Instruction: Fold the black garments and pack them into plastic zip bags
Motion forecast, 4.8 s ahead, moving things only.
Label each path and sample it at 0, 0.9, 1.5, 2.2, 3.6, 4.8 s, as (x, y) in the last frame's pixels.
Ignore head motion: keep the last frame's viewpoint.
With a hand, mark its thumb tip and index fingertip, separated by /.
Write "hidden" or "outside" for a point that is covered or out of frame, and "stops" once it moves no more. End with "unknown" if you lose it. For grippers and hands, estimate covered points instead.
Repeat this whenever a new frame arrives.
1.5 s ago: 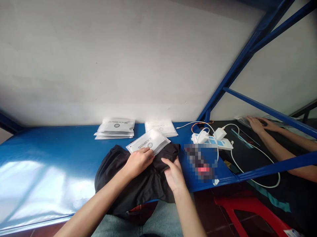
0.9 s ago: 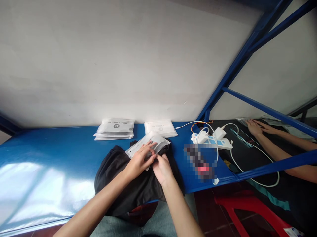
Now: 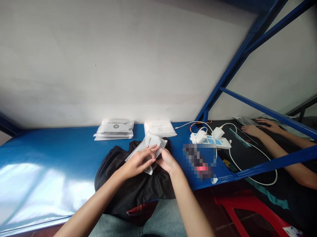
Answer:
frosted plastic zip bag with logo: (148, 149) (147, 151) (141, 152) (138, 152) (146, 156) (143, 156)
left hand: (154, 160)/(156, 161) (139, 175)/(145, 177) (137, 176)/(141, 179) (142, 175)/(148, 170) (123, 180)/(134, 181) (120, 174)/(127, 176)
right hand: (153, 147)/(151, 146) (154, 146)/(153, 143) (147, 146)/(145, 142) (144, 147)/(142, 143) (152, 153)/(154, 146) (162, 172)/(156, 163)

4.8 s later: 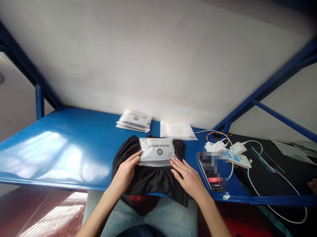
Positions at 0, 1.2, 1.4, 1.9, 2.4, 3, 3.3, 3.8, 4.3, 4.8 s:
frosted plastic zip bag with logo: (158, 151) (151, 151) (146, 123) (136, 115) stops
black garment: (151, 178) (151, 178) (151, 178) (151, 178) (155, 168) (154, 170) (153, 171) (152, 174) stops
left hand: (135, 162)/(141, 166) (135, 159)/(136, 161) (136, 159)/(138, 151) (135, 161)/(141, 157) (149, 138)/(149, 135) (148, 147)/(145, 143) (145, 149)/(143, 144) (142, 148)/(143, 151) (143, 163)/(150, 159) (117, 202)/(128, 189)
right hand: (174, 171)/(170, 160) (165, 157)/(153, 149) (159, 132)/(148, 122) (142, 125)/(140, 115) (179, 146)/(181, 141) (177, 152)/(179, 146) (177, 155)/(178, 155) (184, 156)/(179, 158) (177, 169)/(171, 160) (186, 212)/(179, 186)

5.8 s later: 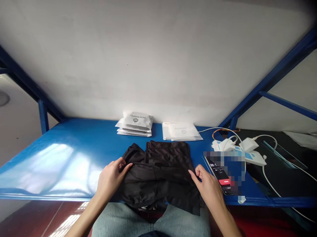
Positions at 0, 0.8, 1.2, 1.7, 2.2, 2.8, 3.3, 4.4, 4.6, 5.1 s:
black garment: (158, 172) (157, 176) (154, 176) (160, 172) (169, 170) (173, 164) (185, 170) (186, 171) (186, 172) (188, 165)
left hand: (131, 163)/(124, 168) (86, 159)/(93, 157) (82, 168)/(113, 149) (81, 169)/(113, 149) (89, 174)/(119, 150) (103, 173)/(127, 151) (126, 164)/(128, 152) (176, 138)/(175, 137) (174, 138)/(174, 136) (172, 137)/(171, 136)
right hand: (189, 171)/(197, 177) (124, 171)/(123, 166) (113, 178)/(120, 159) (142, 162)/(134, 159) (178, 168)/(172, 159) (160, 168)/(156, 150) (198, 170)/(191, 159) (181, 175)/(184, 156) (183, 174)/(188, 161) (189, 171)/(186, 156)

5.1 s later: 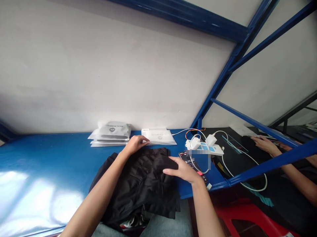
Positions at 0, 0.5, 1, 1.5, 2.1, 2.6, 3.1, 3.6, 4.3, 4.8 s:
black garment: (163, 167) (159, 170) (159, 164) (157, 160) (159, 160) (159, 156) (157, 154) (155, 155) (149, 152) (149, 153)
frosted plastic zip bag with logo: (159, 137) (153, 145) (154, 145) (152, 144) (152, 143) (152, 144) (147, 145) (145, 147) stops
left hand: (149, 143)/(149, 142) (139, 152)/(139, 153) (137, 151)/(139, 153) (140, 155)/(142, 157) (143, 157)/(142, 160) (145, 161)/(144, 164) (145, 167)/(143, 166) (145, 165)/(143, 164) (143, 166)/(141, 164) (140, 167)/(138, 164)
right hand: (164, 172)/(162, 159) (161, 168)/(160, 162) (159, 159)/(158, 158) (161, 155)/(159, 154) (163, 153)/(166, 146) (155, 157)/(167, 146) (156, 152)/(165, 142) (156, 152)/(159, 148) (150, 151)/(153, 148) (153, 148)/(153, 145)

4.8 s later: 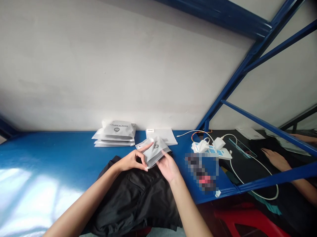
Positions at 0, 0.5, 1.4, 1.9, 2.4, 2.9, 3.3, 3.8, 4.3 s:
frosted plastic zip bag with logo: (154, 151) (156, 150) (157, 154) (156, 154) (156, 154) (156, 153) (155, 153) (148, 152) (120, 126)
left hand: (148, 171)/(146, 168) (144, 150)/(144, 139) (144, 152)/(145, 139) (138, 155)/(142, 157) (140, 168)/(140, 169) (141, 165)/(140, 166) (137, 163)/(135, 166) (132, 158)/(130, 159) (125, 161)/(127, 155)
right hand: (161, 151)/(160, 148) (165, 150)/(164, 149) (158, 158)/(163, 156) (165, 165)/(167, 166) (159, 164)/(156, 165) (144, 169)/(145, 167) (150, 164)/(152, 167) (163, 159)/(153, 151) (131, 133)/(118, 127)

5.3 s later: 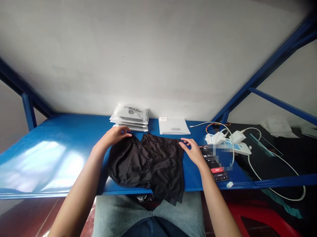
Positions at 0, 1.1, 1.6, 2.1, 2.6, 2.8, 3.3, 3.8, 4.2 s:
black garment: (151, 163) (156, 163) (155, 162) (155, 164) (155, 166) stops
left hand: (132, 136)/(131, 134) (147, 140)/(145, 137) (147, 137)/(144, 134) (146, 147)/(142, 146) (144, 148)/(145, 149) (144, 147)/(147, 148) (149, 154)/(152, 149) (127, 195)/(132, 182) (125, 169)/(126, 171)
right hand: (180, 144)/(180, 140) (180, 139)/(178, 136) (179, 141)/(182, 131) (177, 146)/(179, 145) (187, 151)/(181, 153) (188, 148)/(181, 150) (182, 156)/(175, 150) (192, 188)/(188, 171) (193, 165)/(188, 161)

